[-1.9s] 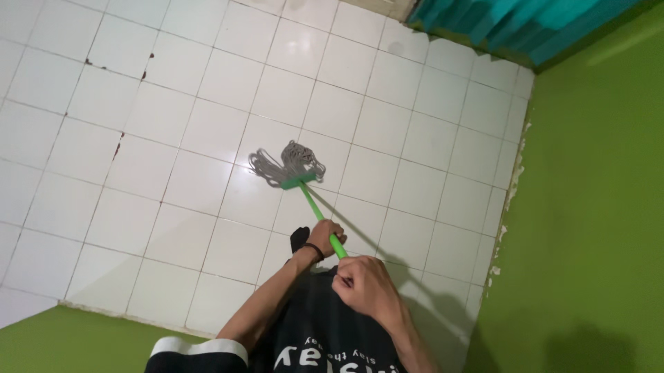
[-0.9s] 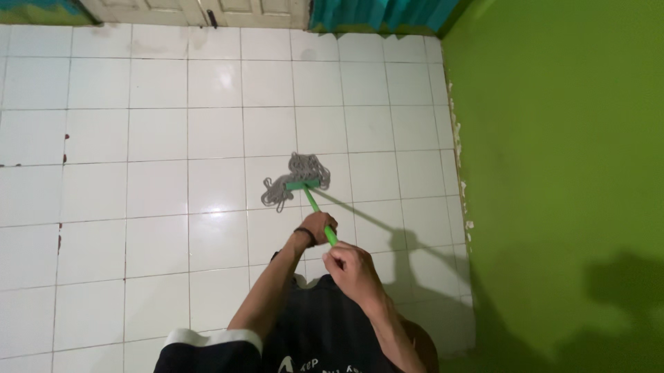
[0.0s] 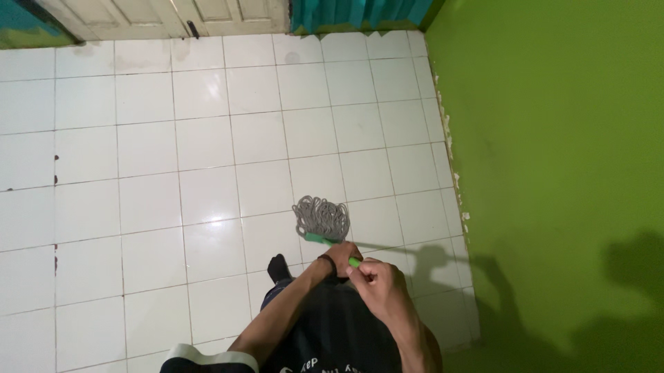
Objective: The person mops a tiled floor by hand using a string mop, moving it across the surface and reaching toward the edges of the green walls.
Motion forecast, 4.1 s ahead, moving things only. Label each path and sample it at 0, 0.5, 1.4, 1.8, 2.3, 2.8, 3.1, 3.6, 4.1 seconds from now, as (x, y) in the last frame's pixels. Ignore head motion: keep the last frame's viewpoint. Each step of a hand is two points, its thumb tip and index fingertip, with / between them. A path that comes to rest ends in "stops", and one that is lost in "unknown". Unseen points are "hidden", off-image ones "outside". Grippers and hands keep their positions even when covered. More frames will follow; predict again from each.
string mop with green handle: (325, 240) (334, 173) (349, 210) (360, 143) (375, 161) (375, 149) (381, 155) (392, 136) (367, 91)
left hand: (357, 269)/(357, 265) (359, 238)/(353, 236) (378, 260)/(373, 256) (376, 208)/(369, 208) (395, 221)/(384, 223) (387, 219)/(381, 218) (411, 220)/(395, 221) (403, 203)/(399, 203) (388, 165)/(381, 166)
right hand: (350, 269)/(365, 283) (351, 267)/(363, 276) (382, 270)/(393, 285) (380, 230)/(388, 242) (398, 230)/(410, 245) (387, 236)/(400, 248) (409, 229)/(419, 244) (410, 208)/(410, 219) (386, 189)/(399, 195)

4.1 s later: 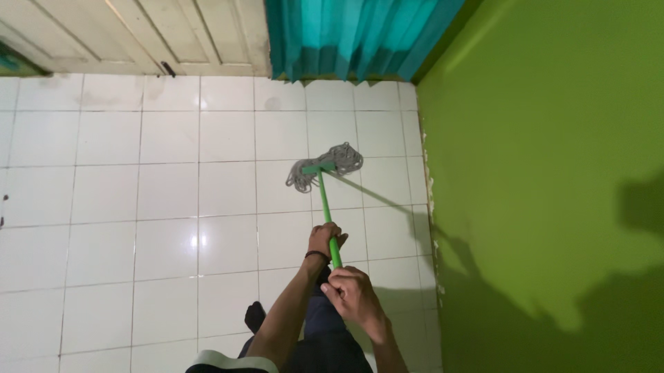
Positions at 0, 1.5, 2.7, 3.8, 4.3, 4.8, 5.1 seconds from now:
string mop with green handle: (320, 170) (306, 219) (262, 228) (301, 241) (299, 238) (275, 228) (261, 250)
left hand: (345, 237)/(337, 238) (341, 274)/(338, 273) (322, 265)/(314, 265) (347, 278)/(333, 281) (343, 283)/(335, 282) (331, 265)/(326, 268) (324, 270)/(322, 269)
right hand: (325, 285)/(338, 292) (325, 299)/(335, 308) (297, 288)/(313, 289) (324, 290)/(343, 307) (339, 307)/(353, 317) (330, 302)/(344, 308) (317, 296)/(330, 304)

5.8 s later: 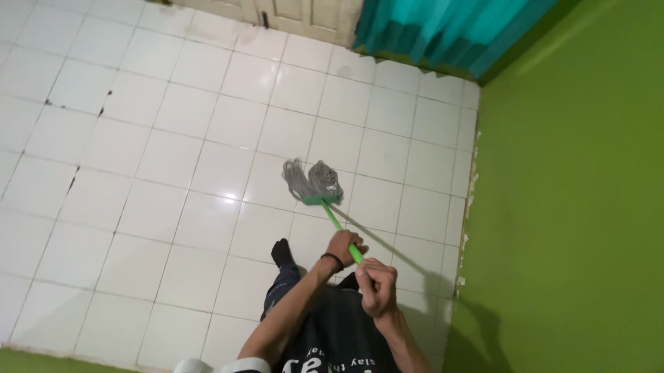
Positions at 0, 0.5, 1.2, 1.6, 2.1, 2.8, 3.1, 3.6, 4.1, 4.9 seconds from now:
string mop with green handle: (323, 201) (386, 212) (415, 235) (397, 203) (409, 176) (406, 169) (390, 142) (378, 92) (397, 113) (394, 79)
left hand: (366, 248)/(357, 249) (394, 268)/(391, 266) (418, 277)/(412, 270) (401, 266)/(396, 262) (421, 241)/(413, 240) (429, 234)/(425, 231) (422, 218)/(418, 216) (401, 169)/(397, 171) (418, 185)/(416, 185) (415, 140)/(409, 143)
right hand: (360, 267)/(367, 283) (414, 293)/(420, 308) (448, 285)/(452, 309) (432, 289)/(442, 307) (436, 263)/(446, 282) (461, 240)/(473, 250) (454, 224)/(464, 232) (418, 171)/(429, 186) (443, 165)/(453, 180) (439, 118)/(447, 136)

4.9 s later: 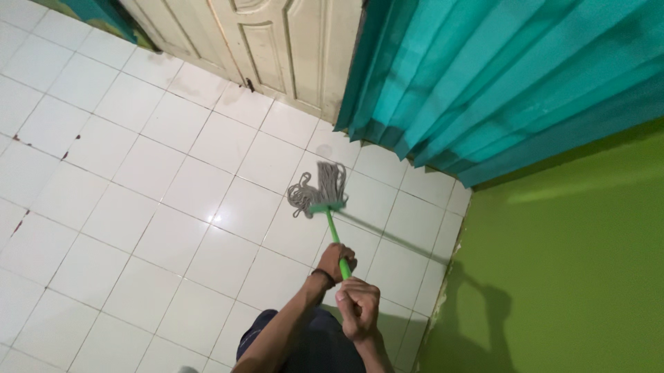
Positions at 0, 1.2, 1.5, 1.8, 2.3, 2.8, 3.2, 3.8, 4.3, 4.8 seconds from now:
string mop with green handle: (328, 209) (279, 210) (285, 251) (268, 239) (234, 199) (249, 252) (206, 222) (239, 272) (215, 228) (238, 257)
left hand: (353, 261)/(347, 263) (333, 249)/(326, 257) (336, 275)/(331, 282) (318, 271)/(313, 276) (295, 244)/(286, 248) (297, 280)/(291, 284) (274, 266)/(269, 269) (292, 279)/(286, 285) (278, 270)/(273, 273) (295, 280)/(284, 288)
right hand: (340, 292)/(350, 309) (320, 291)/(331, 305) (320, 299)/(336, 315) (291, 313)/(308, 320) (262, 285)/(277, 293) (252, 325)/(275, 326) (248, 323)/(269, 320) (242, 325)/(266, 322) (243, 328)/(265, 328) (248, 327)/(265, 332)

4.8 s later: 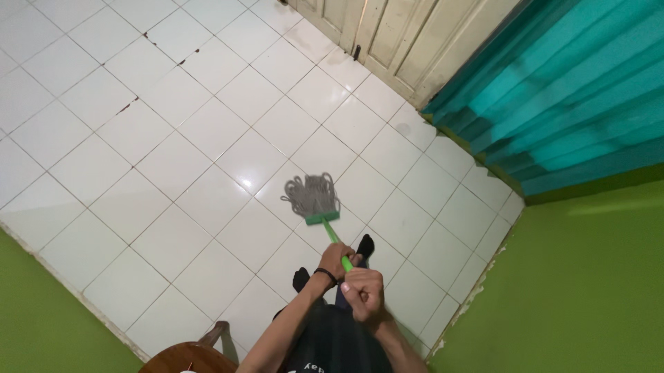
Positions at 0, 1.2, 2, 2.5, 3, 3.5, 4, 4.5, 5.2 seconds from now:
string mop with green handle: (324, 220) (332, 237) (274, 180) (284, 219) (255, 166) (281, 206) (266, 208) (311, 251) (278, 263)
left hand: (359, 258)/(345, 263) (370, 280)/(355, 284) (333, 241)/(325, 240) (335, 258)/(330, 258) (317, 217)/(313, 218) (344, 236)/(338, 242) (327, 241)/(323, 246) (365, 292)/(360, 292) (322, 321)/(318, 320)
right hand: (345, 286)/(357, 296) (353, 320)/(379, 322) (328, 276)/(343, 281) (330, 284)/(351, 281) (318, 247)/(334, 245) (350, 265)/(371, 254) (332, 280)/(348, 279) (351, 340)/(369, 350) outside

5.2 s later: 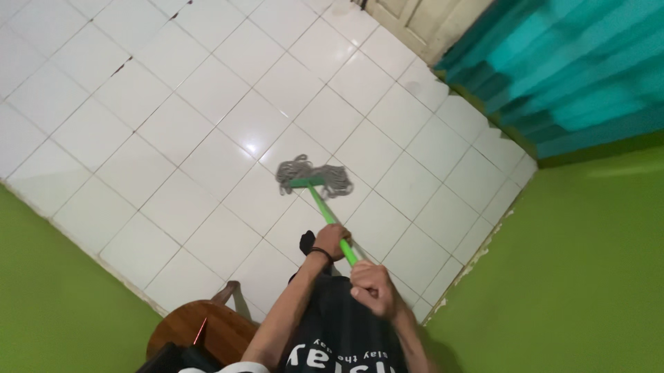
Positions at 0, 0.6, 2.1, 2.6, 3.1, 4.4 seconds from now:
string mop with green handle: (309, 183) (378, 200) (429, 172) (432, 192) (424, 155) (417, 170)
left hand: (350, 244)/(346, 244) (403, 264)/(395, 264) (416, 242)/(410, 239) (426, 261)/(421, 259) (415, 222)/(415, 222) (414, 226)/(407, 224)
right hand: (354, 292)/(373, 295) (425, 311)/(436, 324) (431, 272)/(438, 291) (455, 285)/(463, 300) (443, 237)/(440, 254) (430, 234)/(439, 250)

